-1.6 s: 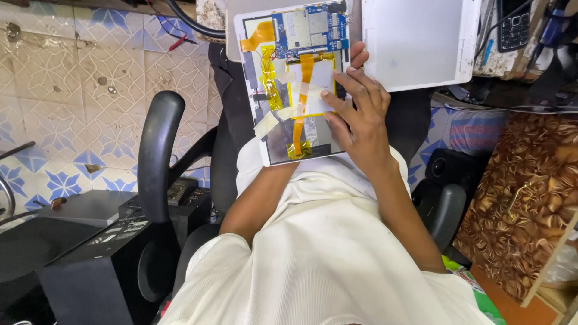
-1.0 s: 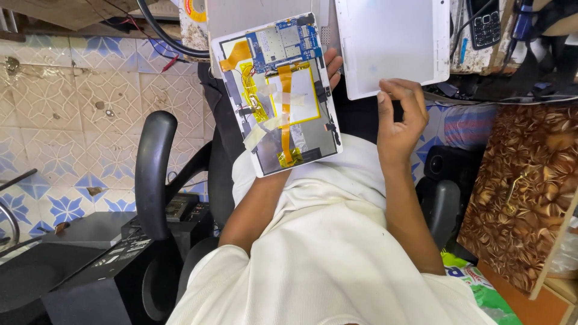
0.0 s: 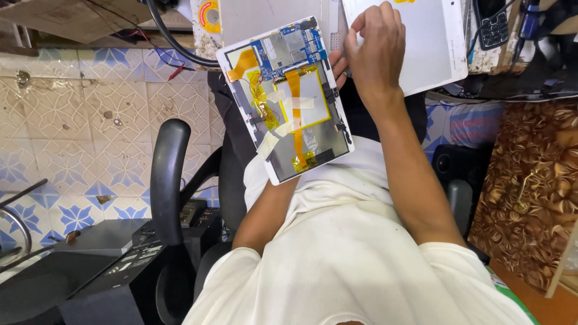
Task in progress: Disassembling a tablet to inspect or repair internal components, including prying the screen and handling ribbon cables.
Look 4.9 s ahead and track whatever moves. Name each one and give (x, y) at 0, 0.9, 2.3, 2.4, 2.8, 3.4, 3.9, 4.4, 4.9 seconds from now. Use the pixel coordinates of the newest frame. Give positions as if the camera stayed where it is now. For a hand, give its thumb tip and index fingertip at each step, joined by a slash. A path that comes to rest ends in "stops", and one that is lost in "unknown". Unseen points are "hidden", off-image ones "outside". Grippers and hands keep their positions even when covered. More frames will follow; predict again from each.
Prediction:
tablet screen assembly with exposed electronics: (285, 97) (290, 55) (281, 85) stops
white tablet back cover with yellow tape: (415, 41) (409, 40) (381, 73) (371, 81) (385, 97) (405, 117) (381, 118) (371, 118) (372, 130)
left hand: (269, 85)/(288, 70) (215, 70)/(233, 47) (288, 97)/(315, 66) (285, 99)/(317, 71) (315, 138)/(342, 104) (274, 147)/(349, 112) (304, 167)/(353, 133) (313, 165)/(351, 139) (302, 161)/(335, 136)
right hand: (362, 30)/(360, 32) (332, 97)/(334, 104) (412, 151)/(400, 162) (418, 159)/(403, 163) (457, 171)/(439, 174) (472, 198)/(454, 209) (448, 196)/(425, 198) (435, 198)/(412, 201) (429, 216)/(413, 219)

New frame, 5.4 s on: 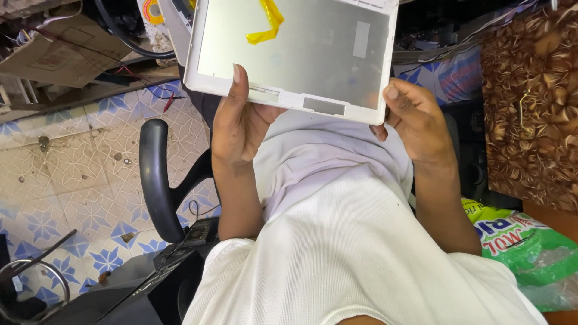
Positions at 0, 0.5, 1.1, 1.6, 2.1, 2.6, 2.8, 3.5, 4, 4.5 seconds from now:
white tablet back cover with yellow tape: (294, 45) (292, 41) (316, 48) (326, 55) (320, 49) (311, 51) (315, 53) stops
small white plastic button strip: hidden hidden hidden hidden (271, 121) (271, 121) (271, 121) (301, 118) (315, 119) (324, 119)
left hand: (230, 67)/(272, 44) (223, 72)/(259, 40) (204, 73)/(252, 39) (163, 66)/(230, 35) (214, 72)/(236, 43) (230, 66)/(258, 43) (231, 69)/(263, 48) (244, 72)/(271, 51) (251, 73)/(277, 53) (250, 76)/(277, 51)
right hand: (388, 88)/(373, 111) (390, 88)/(371, 116) (408, 97)/(392, 113) (415, 112)/(421, 135) (412, 88)/(410, 78) (315, 117)/(311, 99) (305, 117)/(294, 108) (302, 123)/(302, 116) (307, 126)/(308, 121) (311, 125)/(315, 120)

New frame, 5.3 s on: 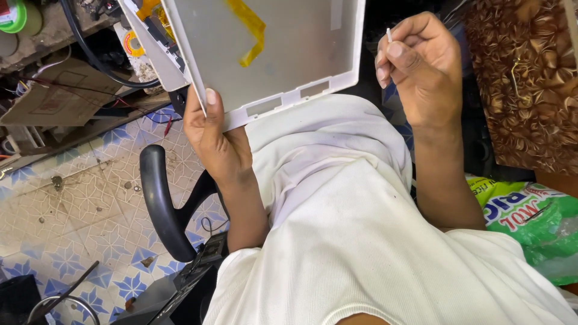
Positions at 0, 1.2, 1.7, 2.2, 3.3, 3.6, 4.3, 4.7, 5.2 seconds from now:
white tablet back cover with yellow tape: (269, 41) (250, 18) (308, 42) (354, 128) (340, 151) (337, 154) stops
small white plastic button strip: (389, 35) (405, 23) (390, 42) (377, 60) (305, 83) (299, 84) (302, 82) hidden hidden
left hand: (210, 92)/(205, 64) (203, 88)/(176, 70) (244, 118)/(235, 78) (302, 122)/(306, 75) (301, 90)/(307, 69) (298, 88)/(304, 74) (295, 88)/(302, 75) (287, 80)/(291, 80) (287, 80)/(296, 76)
right hand: (389, 47)/(396, 41) (399, 34)/(403, 29) (419, 11)/(419, 10) (382, 52)/(377, 44) (322, 74)/(320, 75) (313, 72)/(317, 73) (309, 72)/(310, 74) (310, 79)/(310, 72) (311, 76)/(310, 67)

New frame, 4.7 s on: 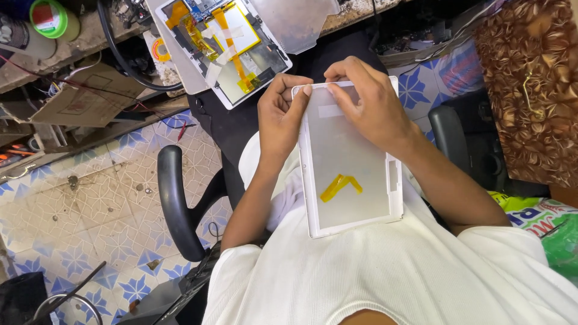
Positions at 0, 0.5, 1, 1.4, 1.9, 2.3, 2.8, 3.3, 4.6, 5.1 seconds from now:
tablet screen assembly with exposed electronics: (223, 42) (223, 42) (223, 42) (223, 42) (223, 42) outside outside outside (388, 15) (387, 22)
white tablet back cover with yellow tape: (349, 158) (349, 157) (352, 154) (328, 128) (221, 94) (184, 88) (174, 89) (229, 69) (294, 71) (291, 74)
left hand: (307, 85)/(311, 85) (307, 85)/(315, 81) (324, 98)/(333, 100) (274, 79)/(284, 68) (142, 84)/(143, 75) (109, 95)/(112, 105) (95, 102)/(98, 99) (154, 73)/(153, 61) (215, 75)/(258, 45) (215, 84)/(254, 47)
right hand: (329, 84)/(329, 78) (330, 82)/(329, 73) (335, 86)/(334, 79) (376, 13)/(373, 23) (272, 69)/(259, 47) (250, 70)/(243, 48) (295, 18)/outside (464, 28)/(476, 34) (478, 50)/(465, 36) (478, 59)/(472, 64)

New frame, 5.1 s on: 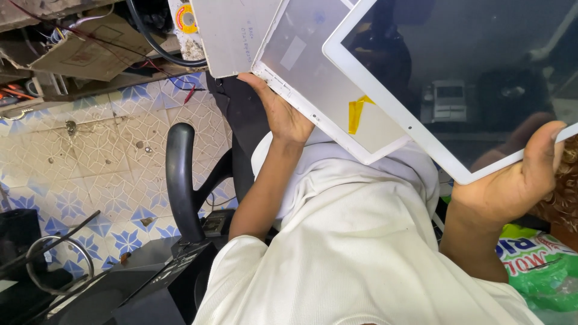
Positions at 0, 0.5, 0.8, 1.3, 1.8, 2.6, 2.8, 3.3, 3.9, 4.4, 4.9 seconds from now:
tablet screen assembly with exposed electronics: (465, 65) (452, 57) (455, 62) (369, 87) (368, 80) (369, 76) (369, 75) (381, 79) (410, 76) (409, 77) (404, 78)
white tablet back cover with yellow tape: (327, 79) (322, 81) (326, 76) (277, 67) (280, 67) (279, 67) (284, 68) (297, 71) hidden hidden hidden
left hand: (240, 76)/(292, 42) (252, 68)/(291, 48) (253, 71)/(291, 50) (260, 82)/(301, 59) (263, 84)/(296, 66) (266, 85)/(302, 65) (266, 85)/(304, 65) (276, 75)/(319, 57) (306, 75)/(326, 64) stops
right hand: (551, 124)/(538, 122) (534, 114)/(520, 121) (531, 118)/(535, 97) (441, 127)/(446, 93) (441, 127)/(443, 97) (440, 120)/(444, 90) (438, 122)/(439, 96) (452, 110)/(448, 87) (481, 99)/(490, 70) (478, 104)/(483, 84) (476, 104)/(473, 111)

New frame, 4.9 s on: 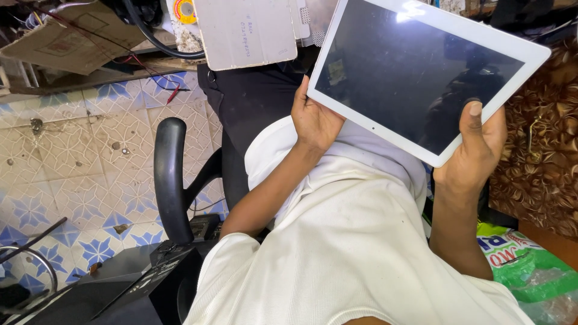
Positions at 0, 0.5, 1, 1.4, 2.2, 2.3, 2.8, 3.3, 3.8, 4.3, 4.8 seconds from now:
tablet screen assembly with exposed electronics: (418, 72) (419, 76) (418, 99) (418, 101) (417, 102) (418, 102) (414, 99) (416, 101) (417, 99) (420, 131) (408, 161)
white tablet back cover with yellow tape: hidden hidden (431, 33) (439, 36) (443, 35) (444, 32) (433, 35) (430, 31) (428, 32) (424, 84) (390, 104)
left hand: (307, 76)/(331, 65) (314, 78)/(330, 70) (312, 68)/(341, 66) (313, 70)/(342, 61) (313, 72)/(345, 63) (311, 72)/(338, 61) (327, 75)/(319, 95) (327, 77)/(348, 82) (335, 80)/(336, 92) (350, 101)/(341, 112) (368, 128)/(365, 135)
right hand: (474, 101)/(470, 109) (475, 98)/(476, 80) (483, 106)/(484, 121) (482, 110)/(479, 88) (483, 110)/(482, 75) (483, 107)/(481, 97) (473, 113)/(518, 67) (487, 116)/(532, 73) (480, 119)/(525, 61) (507, 93)/(498, 93) (401, 114)/(405, 118)

